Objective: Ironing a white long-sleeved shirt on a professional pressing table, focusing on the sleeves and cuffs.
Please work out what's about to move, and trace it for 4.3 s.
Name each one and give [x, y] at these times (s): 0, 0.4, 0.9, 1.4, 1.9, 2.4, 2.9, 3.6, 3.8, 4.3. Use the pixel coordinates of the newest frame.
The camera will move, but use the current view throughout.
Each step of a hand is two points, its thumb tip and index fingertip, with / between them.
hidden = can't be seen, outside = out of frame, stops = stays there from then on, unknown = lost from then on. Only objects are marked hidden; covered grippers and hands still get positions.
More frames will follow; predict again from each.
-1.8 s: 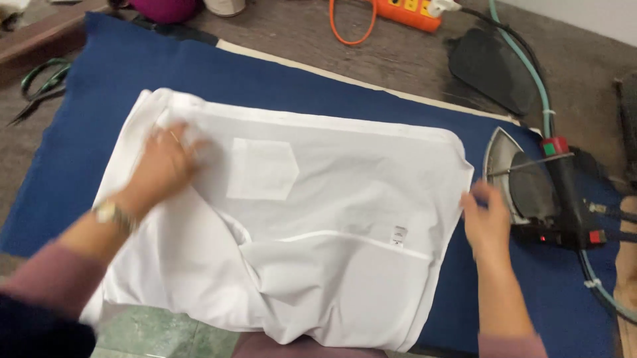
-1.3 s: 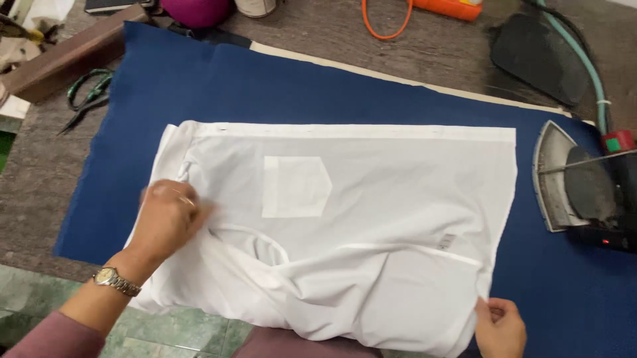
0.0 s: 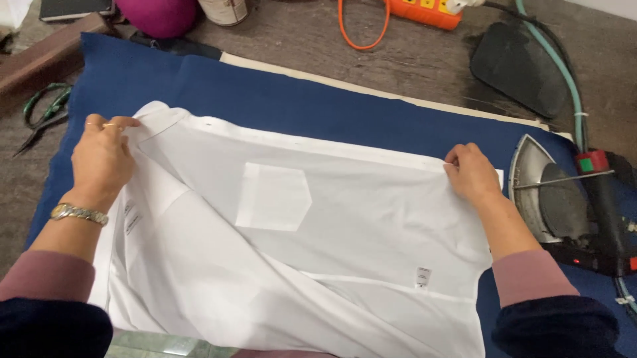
white long-sleeved shirt: [289, 239] [291, 239] [292, 239] [281, 237] [284, 238] [279, 239] [276, 240] [261, 241] [254, 228] [268, 242]
steam iron with black handle and red switch: [567, 204] [567, 204] [567, 204] [567, 204] [568, 208] [428, 241] [473, 255] [359, 245] [311, 243] [416, 231]
left hand: [117, 141]/[135, 127] [185, 159]/[203, 142] [183, 162]/[188, 139] [227, 218]/[218, 182] [231, 255]/[219, 202] [222, 260]/[217, 202] [246, 250]/[221, 209] [213, 253]/[201, 200] [201, 255]/[201, 198] [206, 245]/[202, 200]
right hand: [448, 164]/[448, 165] [455, 171]/[453, 155] [463, 176]/[457, 165] [587, 176]/[629, 168] [579, 172]/[592, 210] [407, 262]/[451, 258] [456, 281]/[497, 274] [308, 278]/[351, 267] [256, 283]/[302, 266] [391, 245]/[401, 237]

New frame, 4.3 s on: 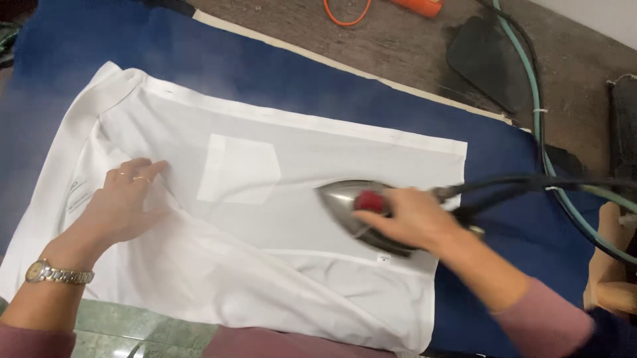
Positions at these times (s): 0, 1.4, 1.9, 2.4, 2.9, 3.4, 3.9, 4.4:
steam iron with black handle and red switch: [383, 214] [249, 146] [408, 158] [461, 173] [351, 147] [200, 125] [224, 140] [174, 138]
left hand: [166, 212]/[164, 165] [148, 129]/[154, 99] [146, 129]/[152, 99] [173, 137]/[175, 102] [155, 127]/[151, 96] [104, 132]/[100, 113] [98, 155]/[94, 159] [92, 147]/[79, 158]
right hand: [356, 216]/[367, 211] [201, 124]/[237, 137] [383, 143]/[409, 158] [446, 170]/[471, 181] [322, 135]/[356, 150] [143, 97]/[187, 108] [173, 121]/[215, 128] [110, 118]/[157, 125]

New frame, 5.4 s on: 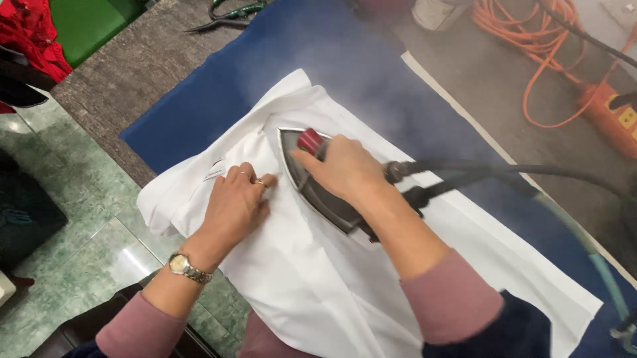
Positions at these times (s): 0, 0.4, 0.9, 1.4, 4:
white long-sleeved shirt: [333, 244] [327, 239] [323, 257] [329, 248] hidden
steam iron with black handle and red switch: [330, 181] [374, 224] [317, 205] [319, 192] [571, 331]
left hand: [262, 206]/[270, 184] [234, 198]/[232, 195] [210, 163]/[205, 150] [227, 117]/[223, 116] unknown
right hand: [296, 151]/[328, 171] [354, 206]/[381, 231] [268, 189]/[303, 206] [265, 176]/[295, 192] [360, 285]/[358, 235]

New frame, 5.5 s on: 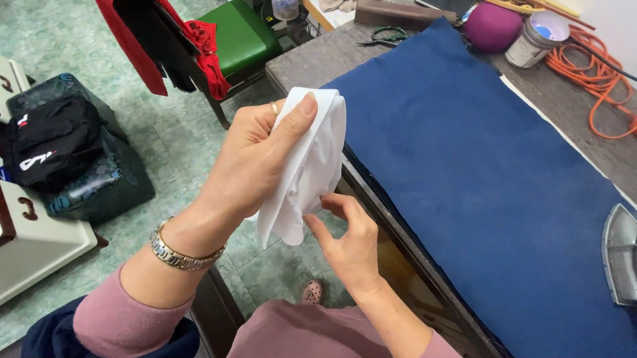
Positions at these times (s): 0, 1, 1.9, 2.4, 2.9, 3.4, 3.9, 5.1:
white long-sleeved shirt: [307, 164] [299, 214] [437, 158] [443, 166] [446, 172] [442, 170] [434, 178] [443, 175]
steam iron with black handle and red switch: [623, 257] [623, 257] [623, 257] [623, 257] [623, 257] [623, 257] outside [625, 246]
left hand: [315, 101]/[296, 150] [245, 183]/[245, 195] [540, 193]/[525, 187] [504, 186]/[503, 187] [519, 236]/[533, 212] [525, 257]/[545, 226] [507, 286]/[504, 260] [514, 289]/[503, 281]
right hand: [307, 216]/[322, 201] [352, 248]/[352, 249] [523, 257]/[519, 268] [522, 254]/[512, 267] [518, 256]/[532, 278] outside outside [610, 226]/[630, 257]

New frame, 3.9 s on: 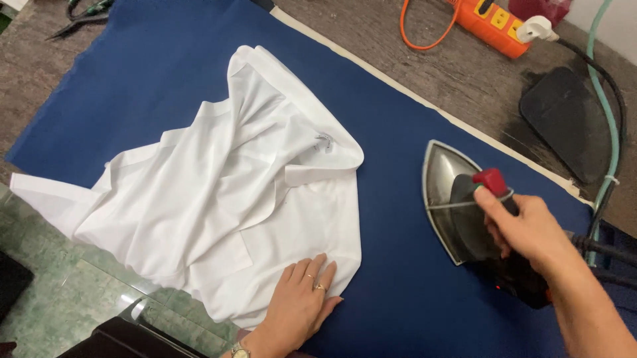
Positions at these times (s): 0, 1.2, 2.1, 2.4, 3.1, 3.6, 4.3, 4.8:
white long-sleeved shirt: [224, 199] [234, 189] [239, 218] [135, 199] outside [203, 182] [225, 149] [196, 142]
steam iron with black handle and red switch: [483, 219] [439, 210] [537, 199] [537, 199] [537, 199] [537, 199] [537, 199] [534, 192]
left hand: [340, 295]/[333, 264] [343, 301]/[335, 291] [323, 96]/[292, 112] [33, 53]/outside [66, 115]/[44, 70] [290, 163]/[305, 131] [334, 158]/[329, 140] [366, 216]/[378, 217]
right hand: [478, 190]/[493, 226] [417, 194]/[448, 219] [326, 292]/[338, 257] [244, 302]/[247, 300] outside [489, 306]/[499, 299] [573, 222]/[575, 207] [531, 156]/[547, 182]

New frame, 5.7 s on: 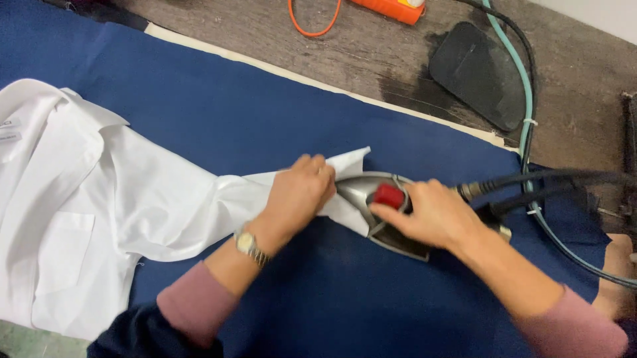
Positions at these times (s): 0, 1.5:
white long-sleeved shirt: [105, 199] [101, 230]
steam iron with black handle and red switch: [403, 214] [459, 157]
left hand: [327, 181]/[325, 181] [374, 340]/[374, 339]
right hand: [371, 208]/[405, 222] [443, 110]/[468, 141]

